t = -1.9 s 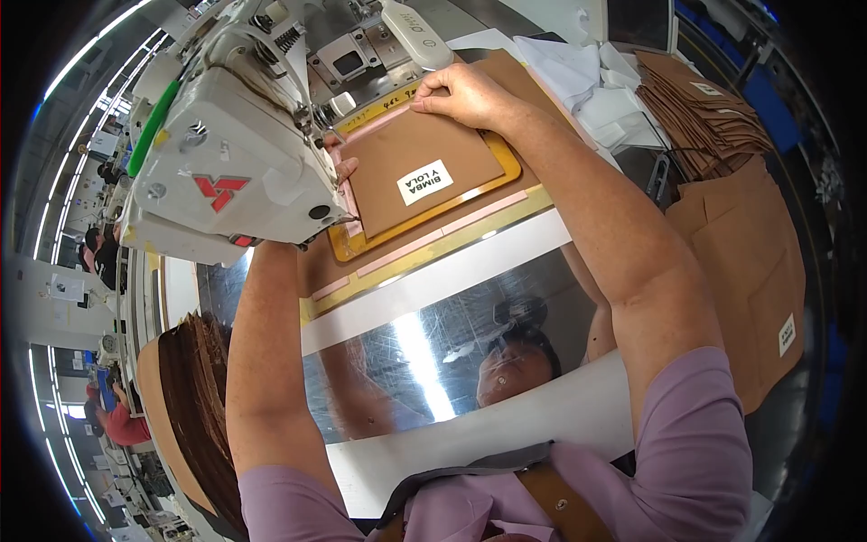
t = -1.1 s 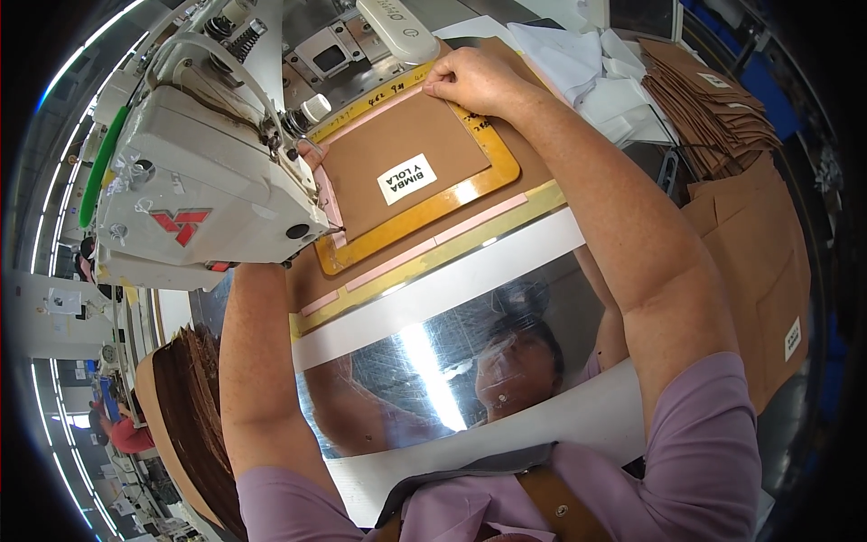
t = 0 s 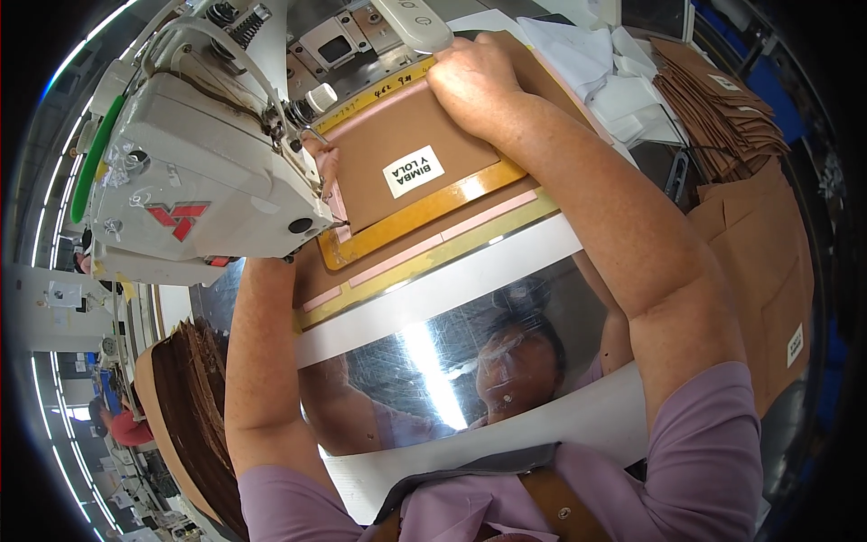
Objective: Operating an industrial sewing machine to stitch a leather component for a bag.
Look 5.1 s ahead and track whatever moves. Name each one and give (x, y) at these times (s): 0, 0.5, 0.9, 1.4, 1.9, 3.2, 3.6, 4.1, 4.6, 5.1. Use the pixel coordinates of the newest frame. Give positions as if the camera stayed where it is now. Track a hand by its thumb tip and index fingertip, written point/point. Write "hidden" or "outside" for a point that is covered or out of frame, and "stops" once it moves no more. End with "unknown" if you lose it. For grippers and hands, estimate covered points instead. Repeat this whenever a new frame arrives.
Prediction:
brown pocket piece with BIMBA Y LOLA label: (406, 154) (385, 160) (427, 113) (434, 245) stops
left hand: (333, 152)/(321, 135) (338, 179)/(330, 146) (336, 221)/(324, 185) (377, 261)/(360, 225) (395, 256)/(367, 224) (419, 241)/(382, 209) (415, 274)/(374, 240) (423, 318)/(388, 280) (237, 236)/(191, 237) (247, 225)/(191, 221)
right hand: (450, 87)/(449, 83) (373, 183)/(370, 135) (357, 195)/(343, 147) (366, 193)/(351, 143) (369, 191)/(353, 144) (365, 161)/(360, 140) (371, 165)/(359, 153) (388, 192)/(371, 177) (399, 246)/(378, 214) (407, 256)/(388, 221)

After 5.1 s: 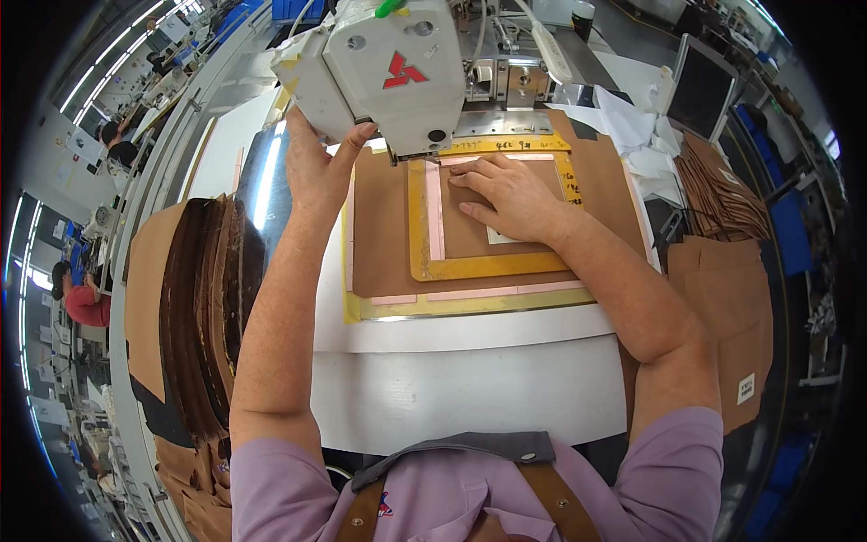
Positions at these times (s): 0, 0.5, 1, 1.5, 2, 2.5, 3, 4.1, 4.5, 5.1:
left hand: (378, 124)/(319, 103) (315, 189)/(292, 174) (307, 217)/(284, 201) (268, 212)/(274, 204) (251, 219)/(238, 215) (268, 213)/(249, 214) unknown
right hand: (466, 209)/(458, 182) (491, 197)/(487, 160) (676, 130)/(696, 125) (680, 127)/(698, 122) (677, 126)/(695, 122) (685, 125)/(703, 135) (697, 141)/(714, 153) (709, 173)/(724, 190) (676, 164)/(686, 150) (452, 343)/(453, 313)

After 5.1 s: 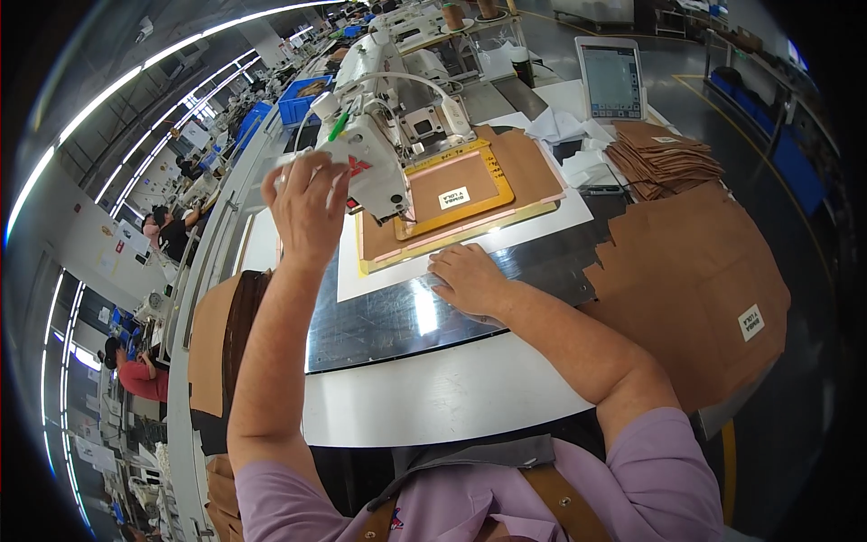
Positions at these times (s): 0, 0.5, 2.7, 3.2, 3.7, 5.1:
thin sewing thread: hidden (379, 90) (446, 271) (424, 278) (410, 153) (398, 184)
left hand: (344, 176)/(345, 168) (364, 113)/(362, 121) (417, 242)/(435, 234) (418, 279)/(425, 274) (443, 346)/(451, 323) (421, 283)/(424, 253)
right hand: (437, 292)/(433, 271) (430, 294)/(427, 273) (483, 309)/(477, 318) (523, 292)/(520, 279) (413, 151)/(405, 154) (399, 182)/(401, 189)

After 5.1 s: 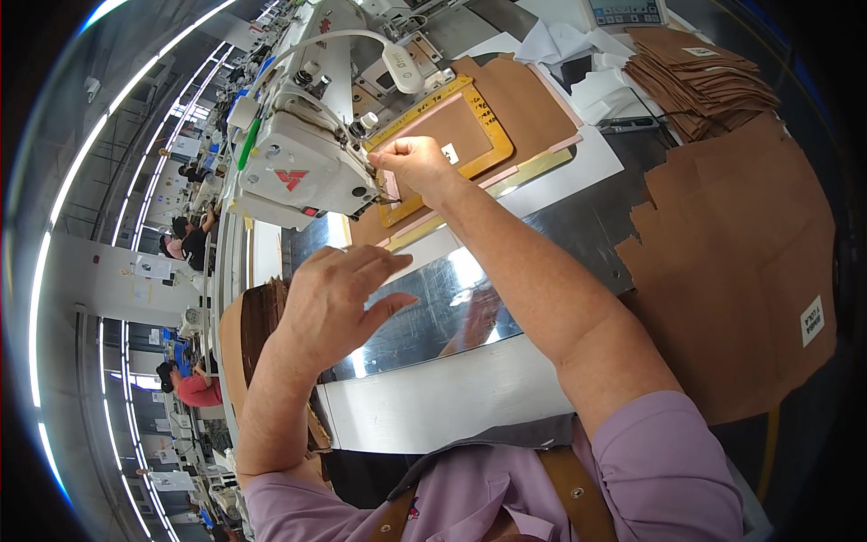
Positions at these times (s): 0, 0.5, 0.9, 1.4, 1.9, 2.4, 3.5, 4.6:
black thread snips: (629, 125) (629, 125) (629, 125) (629, 125) (629, 125) (629, 125) (628, 129) (493, 247)
thin sewing thread: (371, 160) (386, 153) (378, 174) (380, 180) (389, 182) (429, 239) (430, 271) (441, 264)
left hand: (406, 302)/(403, 263) (408, 332)/(407, 301) (417, 338)/(418, 310) (423, 343)/(427, 316) (429, 346)/(432, 320) (429, 276)/(411, 233) (430, 280)/(429, 277) (441, 271)/(438, 270)
right hand: (370, 157)/(376, 164) (392, 146)/(390, 155) (377, 175)/(386, 179) (382, 181)/(386, 182) (391, 179)/(392, 176) (440, 254)/(445, 246) (636, 130)/(634, 123) (491, 274)/(502, 231)

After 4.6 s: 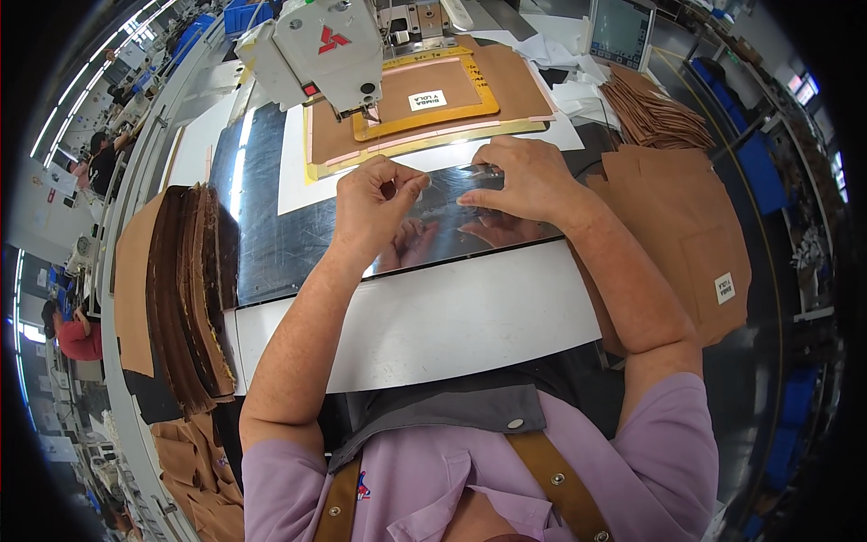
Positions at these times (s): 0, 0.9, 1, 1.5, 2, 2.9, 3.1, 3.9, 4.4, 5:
black thread snips: (485, 168) (463, 152) (459, 149) (474, 142) (488, 122) (487, 121) (482, 123) (497, 113) stops
thin sewing thread: (423, 178) (427, 146) (431, 144) (432, 153) (423, 167) (395, 132) (399, 131) (391, 132) (389, 108) (385, 106)
left hand: (421, 184)/(417, 184) (413, 146)/(413, 150) (420, 146)/(423, 151) (429, 158)/(429, 164) (425, 176)/(425, 181) (402, 210)/(413, 205) (418, 196)/(425, 188) (389, 137)/(392, 131) (416, 151)/(409, 134) (410, 156)/(400, 149)
right hand: (466, 199)/(479, 167) (445, 161)/(446, 161) (440, 158)/(440, 159) (449, 148)/(449, 142) (456, 127)/(461, 128) (462, 128)/(466, 135) (460, 130)/(471, 126) (395, 139)/(390, 144) (397, 103)/(402, 110) (386, 101)/(387, 110)

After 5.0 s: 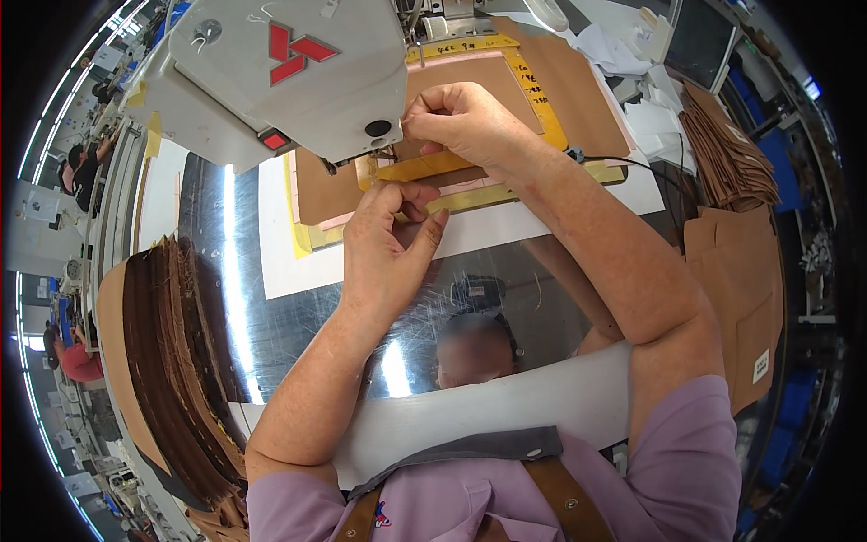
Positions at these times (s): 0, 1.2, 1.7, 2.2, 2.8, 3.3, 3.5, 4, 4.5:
thin sewing thread: (402, 131) (397, 139) (396, 143) (394, 151) (391, 152) (379, 146) stops
left hand: (444, 216)/(428, 201) (439, 208)/(425, 197) (440, 208)/(426, 197) (392, 181)/(386, 170) (394, 177)/(376, 165) (376, 152)/(367, 153) stops
right hand: (403, 125)/(406, 136) (408, 129)/(407, 124) (407, 138)/(405, 125) (397, 141)/(399, 129) (403, 137)/(399, 129) (396, 146)/(389, 134) (391, 151)/(385, 136) (401, 144)/(385, 134) (401, 145)/(384, 135)

